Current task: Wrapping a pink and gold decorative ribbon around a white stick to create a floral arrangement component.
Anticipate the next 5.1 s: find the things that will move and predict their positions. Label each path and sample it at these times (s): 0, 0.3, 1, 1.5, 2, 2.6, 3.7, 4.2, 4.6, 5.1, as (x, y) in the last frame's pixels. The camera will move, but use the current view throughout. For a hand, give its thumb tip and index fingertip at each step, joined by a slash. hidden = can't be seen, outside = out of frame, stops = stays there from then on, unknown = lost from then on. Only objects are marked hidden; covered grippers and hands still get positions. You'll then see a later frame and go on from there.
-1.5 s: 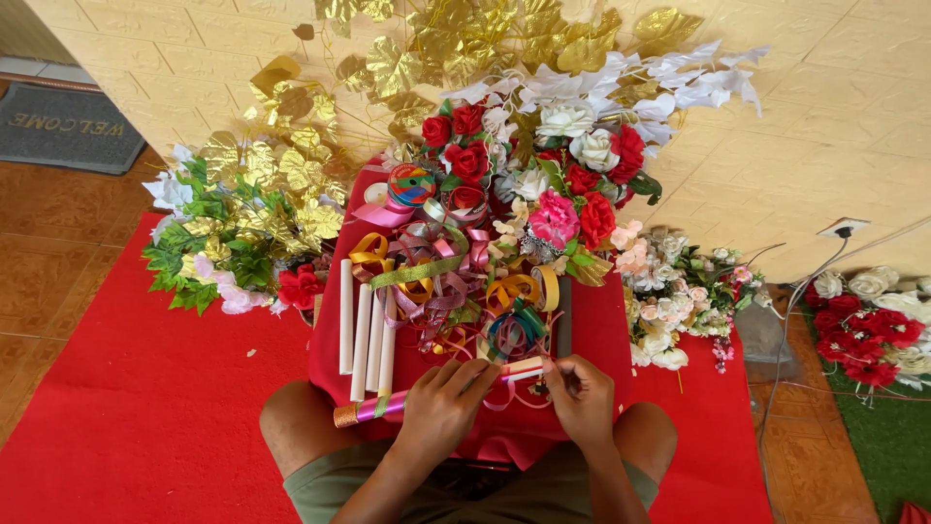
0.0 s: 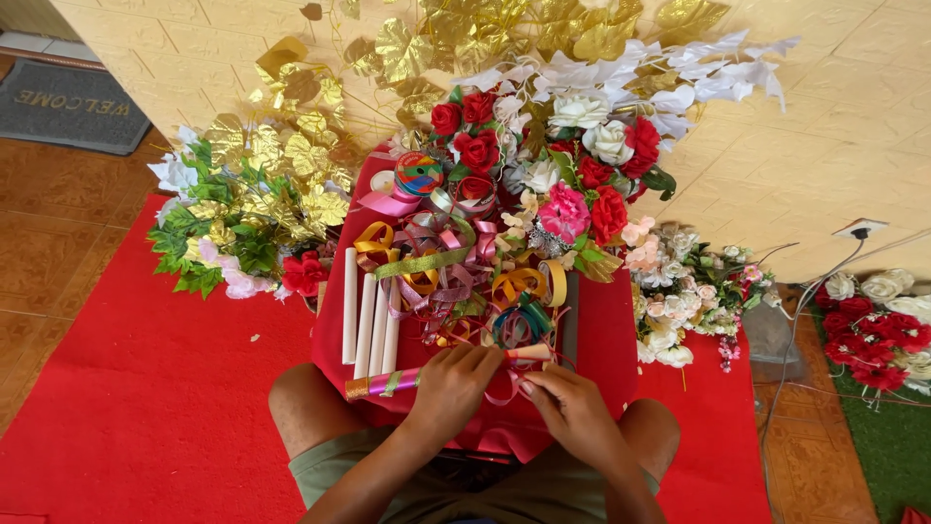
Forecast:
white stick wrapped in pink and gold ribbon: (447, 371) (461, 382) (462, 388) (441, 363) (441, 372) (458, 397) (434, 379) (452, 393) (448, 383) (434, 363)
thin red ribbon: (514, 364) (531, 386) (522, 383) (505, 352) (509, 364) (520, 393) (505, 367) (519, 387) (507, 371) (496, 349)
left hand: (490, 361)/(495, 357) (505, 387)/(517, 385) (503, 391)/(515, 387) (487, 355)/(490, 346) (483, 371)/(493, 363) (509, 402)/(511, 399) (476, 370)/(483, 370) (494, 391)/(504, 394) (497, 384)/(502, 373) (479, 356)/(481, 345)
right hand: (525, 389)/(519, 387) (544, 384)/(542, 382) (523, 353)/(517, 357) (509, 378)/(499, 368) (534, 370)/(524, 358) (529, 343)/(521, 344) (525, 380)/(514, 376) (540, 349)/(531, 356) (513, 346)/(506, 347) (508, 374)/(497, 367)

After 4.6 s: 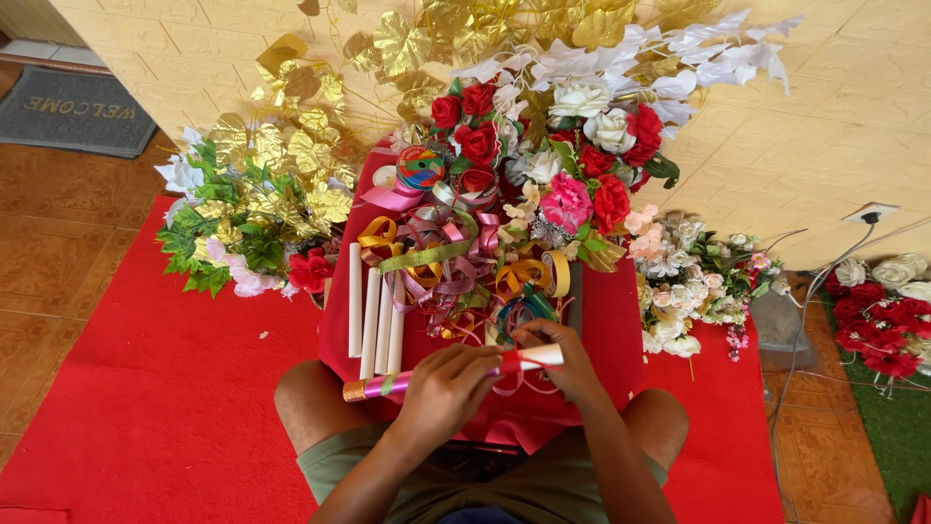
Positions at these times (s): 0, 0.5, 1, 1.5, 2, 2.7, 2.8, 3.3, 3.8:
white stick wrapped in pink and gold ribbon: (452, 373) (439, 354) (462, 328) (474, 289) (487, 257) (471, 247) (471, 248) (473, 229) (467, 251)
thin red ribbon: (512, 361) (500, 338) (527, 340) (539, 306) (551, 283) (524, 278) (525, 277) (528, 275) (519, 272)
left hand: (501, 373)/(506, 362) (483, 346)/(485, 335) (505, 337)/(515, 335) (527, 301)/(532, 305) (535, 285)/(558, 282) (522, 272)/(528, 263) (519, 268)/(528, 260) (519, 251)/(527, 252) (504, 264)/(512, 253)
right hand: (518, 336)/(510, 337) (512, 363)/(501, 357) (543, 325)/(537, 324) (548, 284)/(539, 292) (564, 270)/(561, 277) (539, 266)/(536, 276) (539, 261)/(535, 272) (547, 255)/(544, 265) (526, 269)/(531, 269)

